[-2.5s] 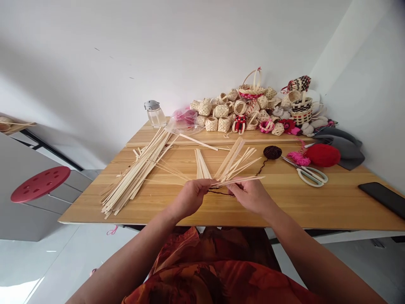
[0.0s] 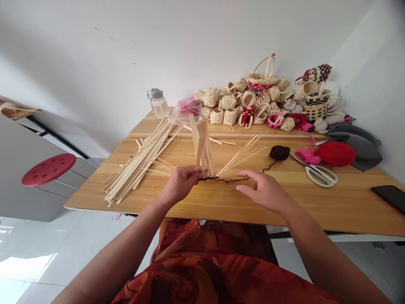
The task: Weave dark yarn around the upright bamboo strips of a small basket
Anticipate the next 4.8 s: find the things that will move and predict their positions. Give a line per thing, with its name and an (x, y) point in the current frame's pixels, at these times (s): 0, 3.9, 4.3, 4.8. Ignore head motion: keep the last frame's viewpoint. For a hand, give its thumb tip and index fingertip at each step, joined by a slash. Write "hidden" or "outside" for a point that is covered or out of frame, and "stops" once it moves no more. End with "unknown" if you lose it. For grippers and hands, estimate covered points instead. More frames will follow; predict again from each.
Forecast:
unfinished bamboo strip basket: (208, 174) (220, 166) (228, 163) (228, 162)
right hand: (238, 185)/(236, 177) (231, 171)/(229, 173) (240, 163)/(238, 167) (241, 162)/(240, 166)

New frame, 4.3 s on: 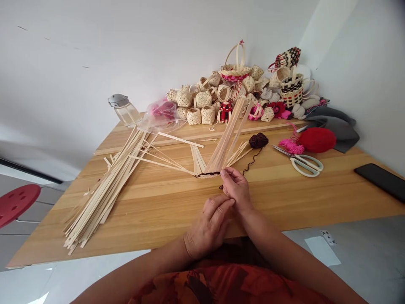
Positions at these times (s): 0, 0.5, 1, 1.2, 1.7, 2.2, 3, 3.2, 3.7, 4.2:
unfinished bamboo strip basket: (209, 171) (208, 171) (207, 170) (206, 172) (207, 172) (195, 183) (191, 189) (193, 189) (187, 189) (190, 183)
dark brown yarn ball: (258, 141) (258, 141) (258, 141) (258, 141) (258, 141) (258, 141) (258, 141) (258, 141) (260, 148) (257, 149)
left hand: (226, 221)/(236, 203) (238, 235)/(250, 221) (236, 236)/(249, 222) (243, 246)/(253, 235) (269, 267)/(274, 217) (291, 272)/(300, 254) (181, 196)/(187, 190) (183, 196)/(188, 196) (176, 185)/(184, 181) (174, 182)/(186, 176)
right hand: (221, 170)/(221, 173) (222, 169)/(222, 172) (220, 171)/(220, 174) (219, 172)/(219, 175) (217, 172)/(219, 176) (207, 185)/(207, 187) (201, 197)/(200, 199) (203, 193)/(202, 198) (202, 200)/(194, 201) (206, 200)/(197, 199)

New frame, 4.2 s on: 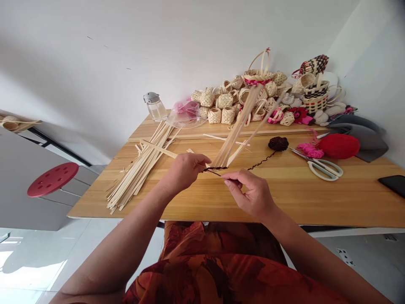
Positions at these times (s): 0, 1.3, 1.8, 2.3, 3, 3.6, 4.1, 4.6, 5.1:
unfinished bamboo strip basket: (215, 167) (218, 168) (213, 160) (212, 158) (219, 165) (218, 166) (220, 169) stops
left hand: (201, 166)/(210, 162) (208, 167)/(210, 169) (204, 159)/(205, 161) (208, 158)/(204, 160) (216, 163)/(208, 168) (213, 166)/(208, 171) (218, 171)/(218, 156) (218, 174)/(218, 164) (221, 175)/(222, 162)
right hand: (229, 181)/(222, 179) (237, 170)/(232, 166) (235, 165)/(230, 164) (231, 168)/(229, 163) (218, 166)/(223, 171) (219, 167)/(222, 171) (216, 170)/(222, 175) (226, 165)/(226, 171) (222, 169)/(227, 173)

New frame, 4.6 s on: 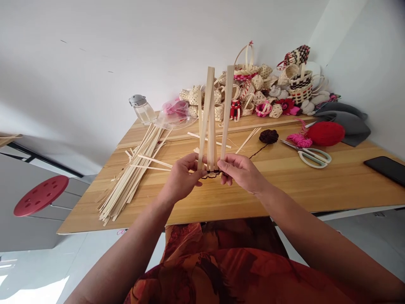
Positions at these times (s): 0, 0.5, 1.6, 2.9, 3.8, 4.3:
unfinished bamboo strip basket: (211, 168) (212, 169) (214, 174) (209, 178) (176, 174) (173, 173)
left hand: (209, 173)/(209, 163) (212, 174)/(213, 160) (215, 187)/(223, 175) (216, 193)/(222, 167) (198, 182)/(204, 168) (196, 179)/(202, 171)
right hand: (216, 164)/(217, 170) (212, 167)/(218, 171) (215, 171)/(218, 173) (215, 173)/(217, 177) (237, 175)/(237, 179) (242, 164)/(240, 153)

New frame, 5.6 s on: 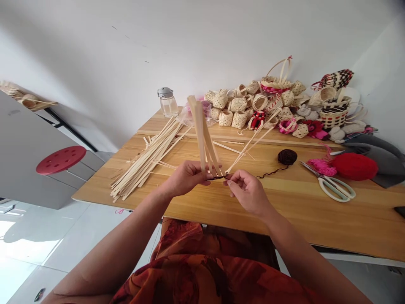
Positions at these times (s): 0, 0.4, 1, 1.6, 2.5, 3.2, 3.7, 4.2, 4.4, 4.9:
unfinished bamboo strip basket: (215, 172) (214, 176) (218, 178) (223, 182) (219, 176) (221, 175) (223, 177) (226, 171) (226, 168) (226, 168)
left hand: (216, 176)/(221, 173) (215, 178)/(216, 176) (212, 178)/(209, 177) (225, 188)/(222, 186) (209, 173)/(206, 169) (209, 164)/(205, 154) (215, 178)/(220, 177) (217, 166)/(224, 156) (216, 164)/(225, 157) (217, 166)/(220, 164)
right hand: (226, 181)/(230, 186) (222, 182)/(225, 188) (224, 186)/(219, 184) (227, 188)/(224, 189) (234, 188)/(230, 180) (240, 172)/(240, 179) (234, 174)/(236, 180) (232, 167)/(235, 174) (233, 164)/(238, 172) (235, 166)/(233, 168)

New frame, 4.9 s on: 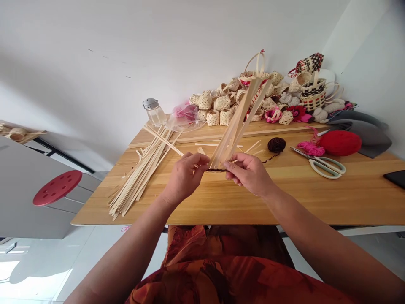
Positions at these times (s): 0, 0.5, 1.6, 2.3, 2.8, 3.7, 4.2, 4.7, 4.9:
unfinished bamboo strip basket: (216, 166) (216, 164) (216, 165) (212, 170) (215, 173) (174, 161) (181, 169) (195, 168) (194, 169)
left hand: (206, 166)/(209, 164) (212, 164)/(203, 167) (219, 164)/(213, 163) (217, 170)/(213, 167) (219, 178)/(222, 168) (185, 174)/(198, 159) (191, 180)/(204, 173) (196, 173)/(202, 170) (196, 171)/(201, 168)
right hand: (223, 163)/(223, 165) (221, 163)/(224, 169) (217, 167)/(222, 174) (218, 169)/(218, 176) (222, 168)/(222, 179) (233, 179)/(230, 182) (241, 166)/(241, 169) (240, 171)/(243, 176) (231, 180)/(230, 179)

